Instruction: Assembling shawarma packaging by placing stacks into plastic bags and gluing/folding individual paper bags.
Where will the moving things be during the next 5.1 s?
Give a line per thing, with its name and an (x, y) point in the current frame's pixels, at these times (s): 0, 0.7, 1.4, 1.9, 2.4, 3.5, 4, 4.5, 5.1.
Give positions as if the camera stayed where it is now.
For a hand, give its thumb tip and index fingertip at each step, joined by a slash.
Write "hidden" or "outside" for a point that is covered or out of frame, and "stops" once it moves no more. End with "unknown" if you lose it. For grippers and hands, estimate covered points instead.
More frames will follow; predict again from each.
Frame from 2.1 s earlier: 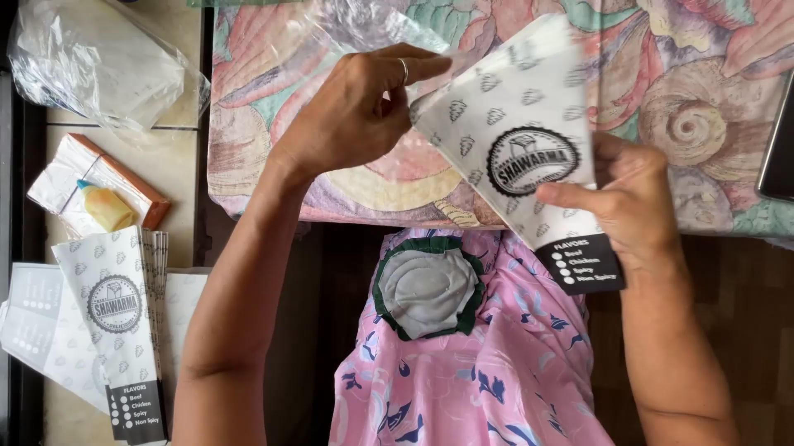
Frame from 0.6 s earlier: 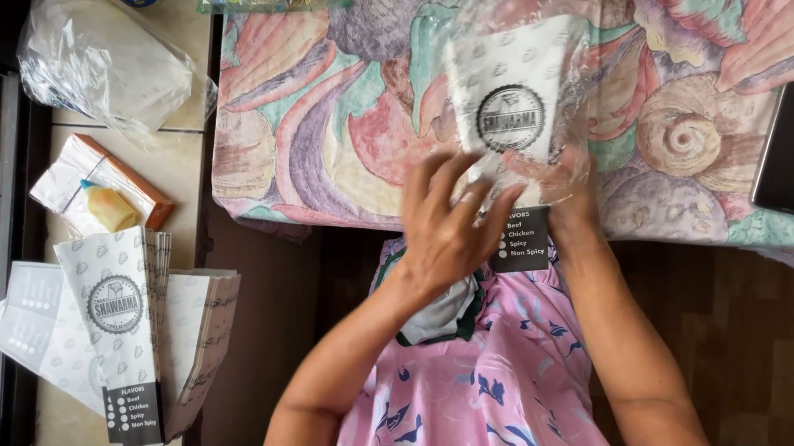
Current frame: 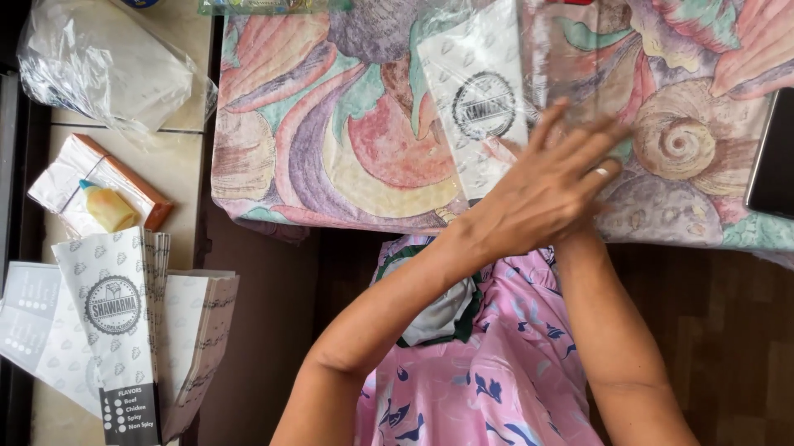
stack of shawarma paper bags: (484, 109) (501, 120) (480, 174) (468, 151) (471, 150) (493, 161) (445, 169) (439, 171) (453, 181)
clear plastic sleeve: (527, 93) (533, 120) (538, 187) (516, 169) (506, 165) (515, 163) (460, 161) (458, 153) (457, 164)
left hand: (600, 185)/(617, 163) (618, 250)/(609, 231) (425, 136)/(532, 47) (415, 134)/(441, 100) (455, 155)/(490, 113) (428, 133)/(446, 143) (422, 176)/(423, 142) (514, 178)/(497, 144) (375, 175)/(359, 144)
right hand: (520, 135)/(529, 124) (492, 134)/(518, 115) (487, 151)/(492, 138) (526, 144)/(506, 111) (485, 212)/(522, 132) (685, 188)/(771, 101) (491, 193)/(526, 146) (540, 172)/(537, 149) (579, 159)/(578, 171)

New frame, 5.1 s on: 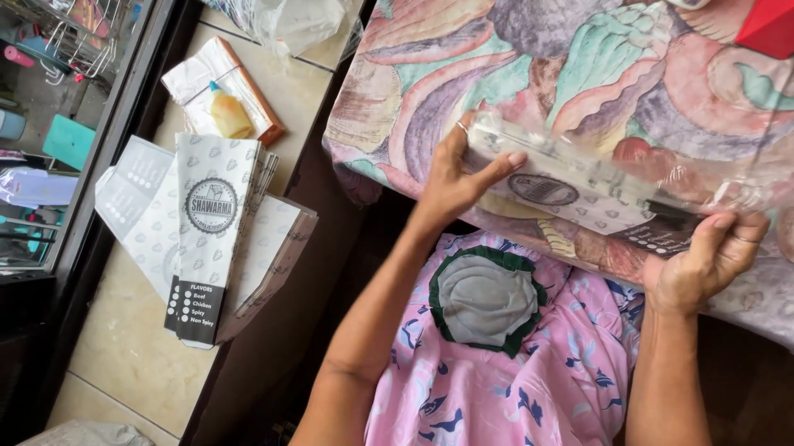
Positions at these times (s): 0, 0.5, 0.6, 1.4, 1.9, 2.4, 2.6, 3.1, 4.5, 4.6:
stack of shawarma paper bags: (583, 192) (609, 212) (611, 212) (604, 208) (589, 205) (572, 163) (539, 110) outside (308, 48) (308, 48)
clear plastic sleeve: (595, 176) (620, 199) (621, 199) (616, 190) (603, 190) (595, 135) (560, 82) outside (317, 48) (317, 48)
left hand: (521, 160)/(507, 124) (531, 162)/(522, 159) (530, 158)/(529, 146) (530, 158)/(524, 154) (534, 136)/(529, 138) (323, 13)/outside (256, 28)/(270, 5) (240, 13)/outside (240, 174)/(120, 124) (237, 238)/(121, 197)
right hand: (728, 214)/(718, 225) (741, 250)/(744, 240) (740, 242)/(756, 242) (651, 265)/(703, 201) (680, 234)/(706, 235) (708, 173)/(702, 181) (702, 95)/(698, 103) (386, 9)/(393, 14) (465, 96)/(465, 90) (468, 117)/(466, 114)

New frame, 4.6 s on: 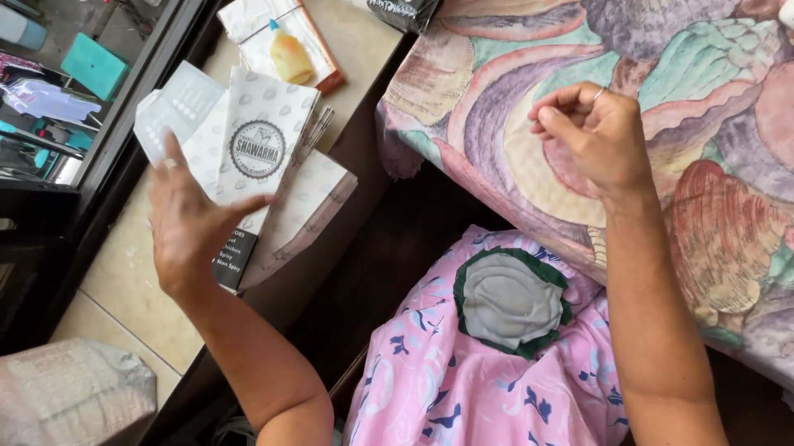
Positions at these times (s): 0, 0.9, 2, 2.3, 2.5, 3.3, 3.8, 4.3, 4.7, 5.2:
stack of folded shawarma wrappers: (254, 173) (436, 149) (639, 226) (602, 216) (625, 224) (540, 118) stops
single shawarma wrapper: hidden hidden hidden hidden hidden (712, 233) (660, 270) (667, 233) (699, 246) (700, 191)
left hand: (273, 195)/(162, 131) (427, 239)/(368, 178) (641, 253)/(612, 234) (616, 240)/(596, 210) (637, 255)/(618, 221) (504, 116)/(499, 19) (613, 285)/(655, 251) (666, 239)/(647, 235) (680, 226)/(663, 217) (691, 161)/(675, 171)
right hand: (539, 114)/(537, 110) (727, 213)/(672, 185) (693, 303)/(720, 269) (699, 309)/(738, 288) (627, 286)/(670, 260) (754, 270)/(773, 260) (727, 266)/(732, 245) outside (791, 292)/outside (746, 294)/(729, 308)

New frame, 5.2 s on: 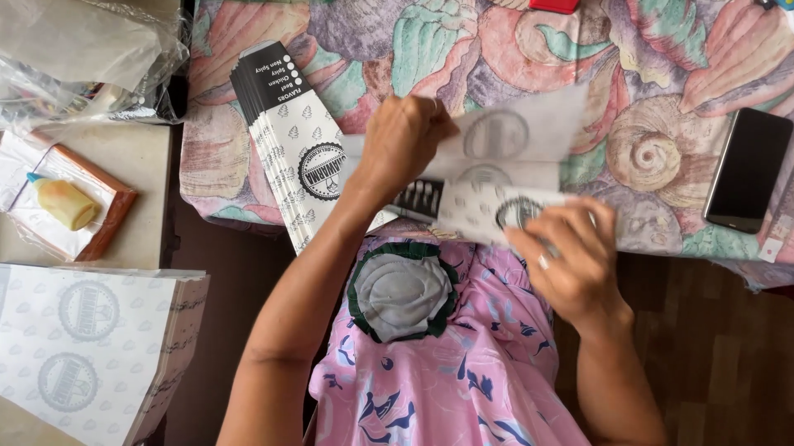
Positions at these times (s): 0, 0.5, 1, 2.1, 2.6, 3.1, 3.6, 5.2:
single shawarma wrapper: (471, 142) (475, 135) (498, 154) stops
single shawarma wrapper: (496, 211) (522, 243) (499, 208) (473, 202) (491, 191) (502, 120) (493, 113) (490, 124)
single shawarma wrapper: hidden hidden hidden hidden hidden (511, 302) (495, 268) (510, 252)
left hand: (450, 122)/(444, 135) (471, 169)/(473, 153) (448, 230)/(482, 172) (436, 200)/(427, 197) (469, 198)/(458, 191) (470, 79)/(454, 87) (493, 163)/(477, 157) (448, 74)/(432, 83)
right hand: (518, 219)/(511, 237) (560, 247)/(560, 252) (511, 184)/(544, 161) (542, 190)/(561, 162) (488, 202)/(500, 196) (537, 328)/(519, 341) (518, 261)/(526, 265) (524, 392)/(532, 388)

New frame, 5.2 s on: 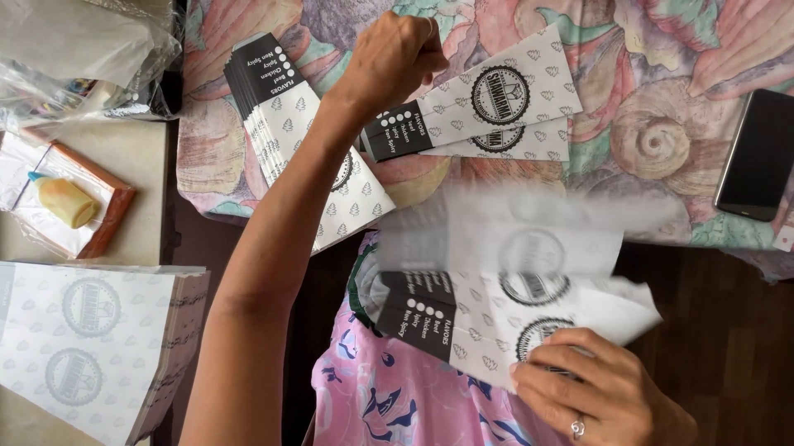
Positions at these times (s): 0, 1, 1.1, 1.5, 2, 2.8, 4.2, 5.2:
single shawarma wrapper: (502, 242) (512, 326) (513, 309) (464, 93) (468, 84) (457, 83) stops
single shawarma wrapper: (509, 322) (568, 392) (564, 400) (553, 351) (531, 229) (508, 184) (509, 187) (503, 197)
left hand: (441, 60)/(425, 70) (473, 302)/(444, 289) (467, 261)/(476, 247) (396, 68)/(405, 48) (427, 121)/(430, 116) (434, 161)/(423, 141) (419, 177)/(440, 163) (476, 201)/(472, 192)
right hand: (517, 384)/(526, 380) outside/(601, 432) outside/(611, 426) outside/(583, 430) (566, 228)/(571, 218) (571, 150)/(581, 126) (580, 193)/(577, 181) (518, 238)/(533, 215)

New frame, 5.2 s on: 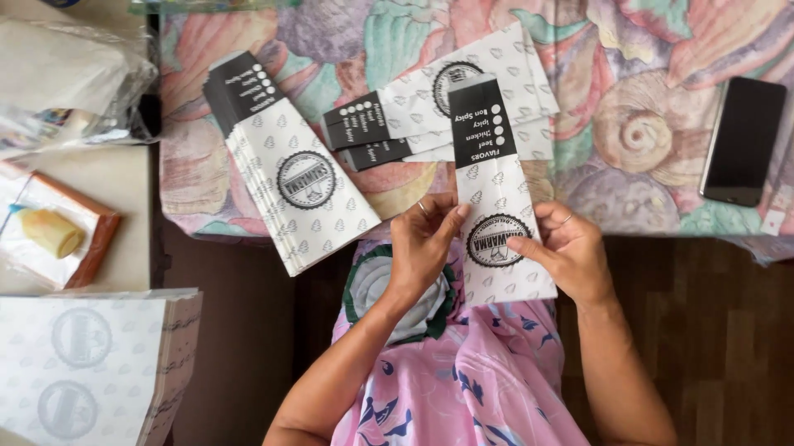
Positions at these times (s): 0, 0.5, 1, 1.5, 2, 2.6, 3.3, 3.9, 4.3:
plastic bag with white contents: (72, 84) (72, 84) (72, 84) (72, 84) outside outside (65, 44) (232, 103) (226, 132)
single shawarma wrapper: (494, 198) (444, 193) (318, 184) (312, 173) (324, 184) stops
left hand: (465, 207)/(461, 198) (389, 214)/(393, 209) (251, 199)/(238, 182) (153, 181)/(132, 177) (114, 99)/(43, 65) (115, 168)/(98, 171) (79, 117)/(58, 113) (229, 170)/(211, 117) (255, 176)/(230, 145)
right hand: (510, 240)/(523, 216) (457, 106)/(456, 99) (242, 99)/(231, 87) (179, 83)/(162, 73) (45, 56)/(63, 53) (107, 162)/(69, 142) outside (323, 66)/(302, 19) (301, 125)/(281, 70)

